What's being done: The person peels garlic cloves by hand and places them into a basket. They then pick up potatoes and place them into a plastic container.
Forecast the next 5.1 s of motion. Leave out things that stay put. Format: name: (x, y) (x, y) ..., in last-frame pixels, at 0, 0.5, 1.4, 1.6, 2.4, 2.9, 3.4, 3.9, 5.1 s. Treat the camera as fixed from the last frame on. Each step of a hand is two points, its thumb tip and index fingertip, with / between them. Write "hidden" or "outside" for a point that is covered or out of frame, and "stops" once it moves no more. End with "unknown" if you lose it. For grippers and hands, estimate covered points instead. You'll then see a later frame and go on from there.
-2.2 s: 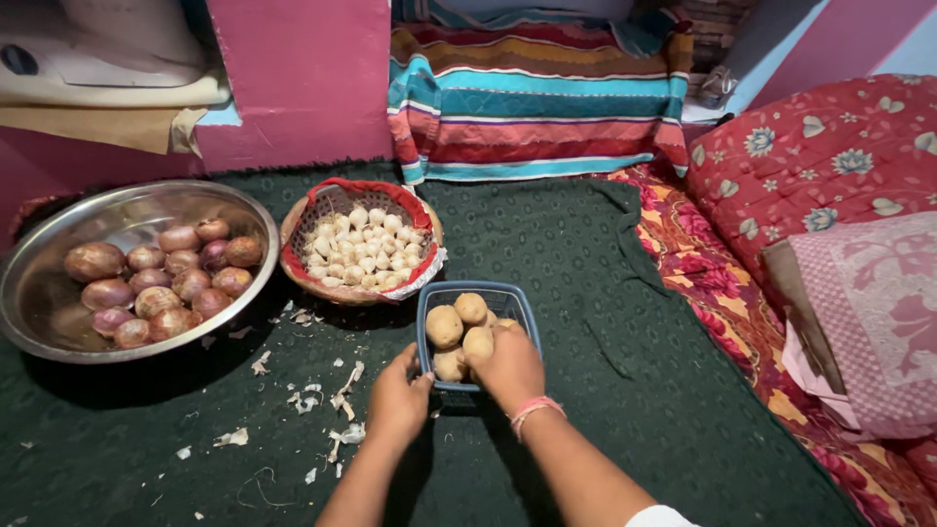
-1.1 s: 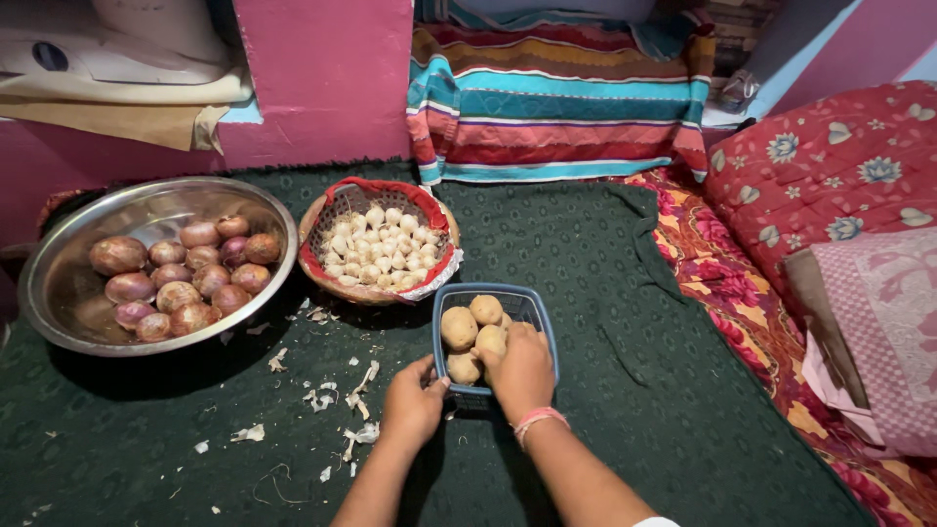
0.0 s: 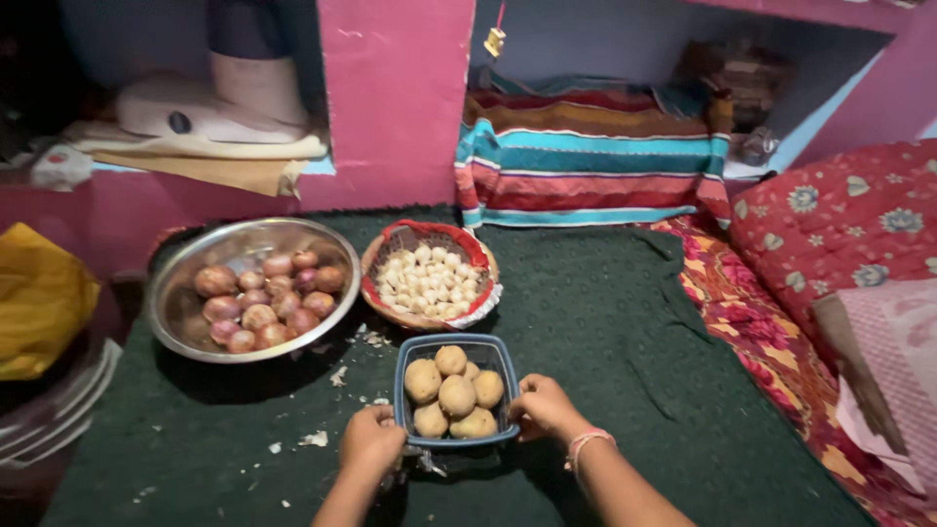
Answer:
blue plastic container: (455, 391) (395, 390) (432, 394) (467, 386) (558, 321) (557, 297) (538, 277) (540, 293) (554, 312)
red-rimmed garlic basket: (429, 277) (429, 277) (429, 277) (429, 277) (442, 276) (440, 281) (444, 281) (442, 284) (446, 325)
potato: (457, 395) (396, 395) (434, 400) (471, 390) (560, 322) (559, 298) (542, 278) (545, 295) hidden
left hand: (396, 422)/(397, 413) (332, 437)/(330, 422) (383, 429)/(371, 409) (424, 422)/(413, 396) (462, 326)/(463, 326) (460, 335)/(463, 330) (465, 334)/(467, 331) (469, 337)/(470, 334) (379, 343)/(360, 296)
right hand: (510, 410)/(515, 397) (453, 408)/(456, 392) (486, 415)/(490, 381) (521, 408)/(520, 380) (607, 335)/(620, 332) (596, 309)/(596, 307) (568, 292)/(564, 291) (577, 309)/(569, 309) (517, 303)/(535, 277)

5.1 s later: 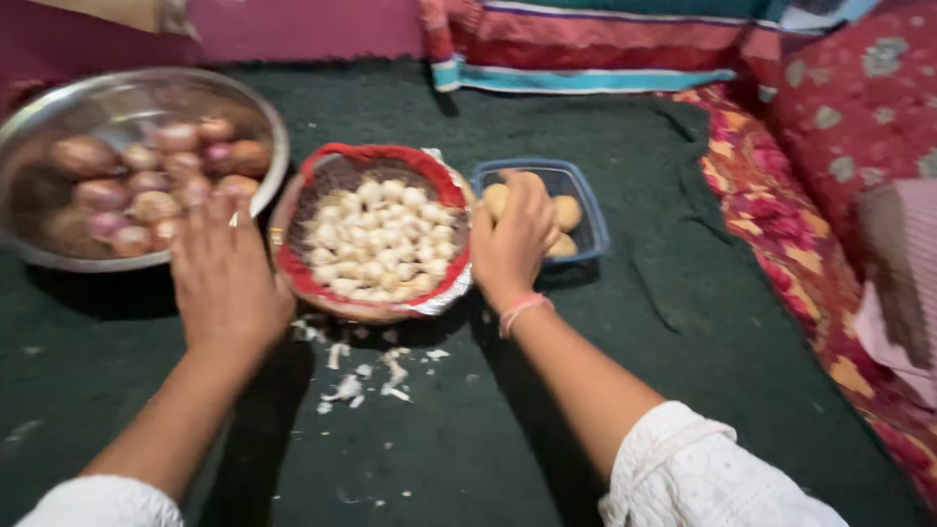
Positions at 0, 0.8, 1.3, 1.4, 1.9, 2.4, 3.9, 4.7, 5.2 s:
blue plastic container: (550, 214) (550, 214) (550, 214) (550, 214) (550, 214) (526, 191) (527, 218) (522, 226) (476, 220)
red-rimmed garlic basket: (375, 233) (360, 230) (371, 226) (378, 230) (367, 240) (390, 219) (390, 245) stops
steel bowl of onions: (139, 168) (147, 202) (147, 238) (147, 250) (115, 259) (161, 200) (145, 203) (112, 243) (85, 242)
potato: hidden (501, 200) (501, 200) (501, 200) (501, 200) (514, 176) (519, 214) (517, 230) (484, 224)
left hand: (275, 256)/(234, 190) (169, 278)/(177, 248) (144, 327)/(168, 293) (144, 339)/(171, 310) (192, 347)/(169, 298) (372, 270)/(394, 251) (279, 248)/(289, 223) (240, 294)/(243, 223) outside
right hand: (478, 205)/(506, 168) (337, 324)/(333, 310) (344, 324)/(340, 306) (348, 328)/(344, 310) (382, 252)/(390, 246) (498, 223)/(496, 216) (498, 262)/(493, 251) (507, 284)/(504, 279) (497, 224)/(497, 213)

